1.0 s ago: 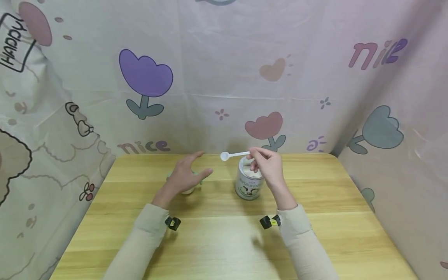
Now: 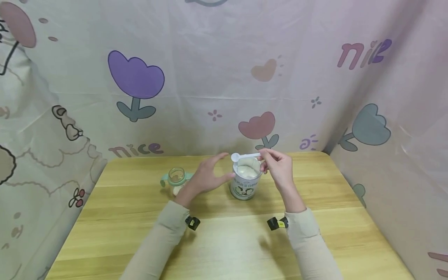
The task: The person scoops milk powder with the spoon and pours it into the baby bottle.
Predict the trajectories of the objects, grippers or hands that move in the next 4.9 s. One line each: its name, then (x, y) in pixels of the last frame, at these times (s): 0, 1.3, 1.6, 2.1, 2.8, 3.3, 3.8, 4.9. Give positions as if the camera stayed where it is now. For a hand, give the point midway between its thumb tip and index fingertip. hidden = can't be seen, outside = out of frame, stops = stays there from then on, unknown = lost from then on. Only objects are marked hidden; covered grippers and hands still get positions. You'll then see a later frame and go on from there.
white plastic measuring spoon: (246, 156) (256, 163) (254, 164) (254, 165) (252, 164) (248, 163) (243, 167) (250, 166)
left hand: (228, 165) (240, 167) stops
right hand: (257, 152) (264, 158) (263, 158) (259, 159) (250, 161) (244, 162) (240, 169) (248, 168)

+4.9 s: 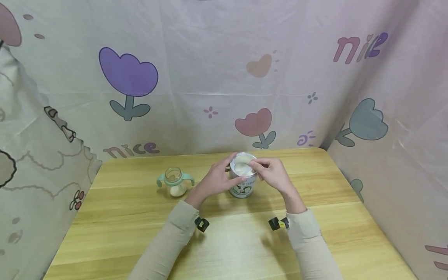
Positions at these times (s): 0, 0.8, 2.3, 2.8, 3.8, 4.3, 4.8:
white plastic measuring spoon: (247, 164) (251, 163) (251, 157) (238, 156) (210, 155) (195, 160) (186, 164)
left hand: (239, 165) (237, 166) (227, 163) (209, 159) (181, 166) (171, 173) (168, 177)
right hand: (245, 166) (257, 155) (260, 150) (248, 149) (218, 147) (202, 152) (192, 155)

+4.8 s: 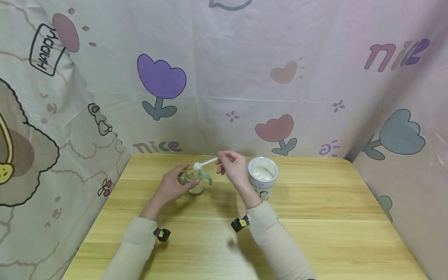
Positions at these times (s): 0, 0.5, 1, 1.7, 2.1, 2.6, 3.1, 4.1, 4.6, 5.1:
white plastic measuring spoon: (206, 163) (203, 164) (201, 165) (200, 166) (200, 166) (201, 167) (201, 166) (203, 166) (208, 163) (217, 158)
left hand: (189, 174) (189, 175) (188, 173) (189, 173) (188, 173) (187, 173) (187, 173) (189, 174) (189, 171) (194, 166)
right hand: (213, 155) (208, 157) (205, 161) (205, 165) (205, 166) (206, 168) (207, 168) (209, 164) (215, 159) (224, 155)

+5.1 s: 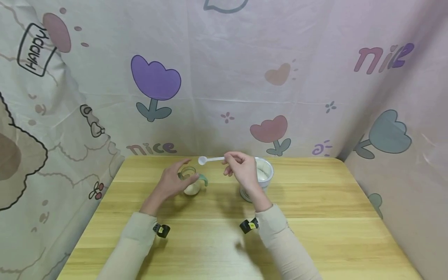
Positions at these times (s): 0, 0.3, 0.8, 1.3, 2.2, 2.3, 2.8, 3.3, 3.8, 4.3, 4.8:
white plastic measuring spoon: (213, 159) (221, 156) (232, 155) (243, 153) (256, 155) (257, 155) (263, 156) (267, 162) (262, 166) stops
left hand: (189, 167) (194, 164) (206, 163) (216, 160) (234, 163) (236, 163) (244, 165) (248, 167) (251, 169) stops
right hand: (220, 156) (228, 153) (240, 152) (252, 151) (265, 153) (266, 153) (272, 155) (276, 160) (268, 163) (265, 167) (264, 170)

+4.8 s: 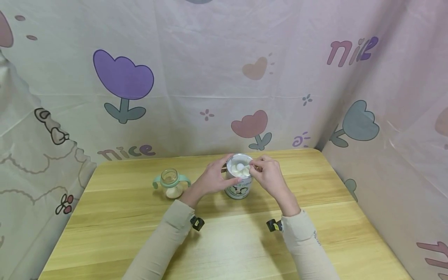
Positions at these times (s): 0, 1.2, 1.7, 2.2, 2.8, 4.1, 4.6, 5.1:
white plastic measuring spoon: (245, 166) (246, 165) (246, 165) (249, 165) (246, 166) (249, 165) (250, 161) (239, 158)
left hand: (235, 168) (234, 167) (234, 167) (234, 167) (234, 167) (234, 167) (224, 166) (209, 162)
right hand: (247, 167) (246, 166) (246, 165) (249, 159) (244, 164) (253, 158) (257, 153) (247, 151)

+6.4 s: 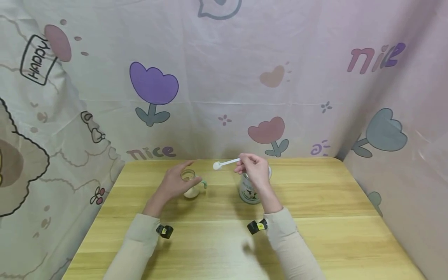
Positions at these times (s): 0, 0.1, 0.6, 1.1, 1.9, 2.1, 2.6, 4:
white plastic measuring spoon: (227, 163) (226, 163) (218, 162) (209, 164) (199, 167) (198, 168) (196, 168) (194, 172)
left hand: (192, 170) (190, 171) (186, 174) (184, 176) stops
right hand: (235, 157) (233, 156) (224, 157) (214, 159) (204, 162) (203, 163) (201, 167) (199, 173)

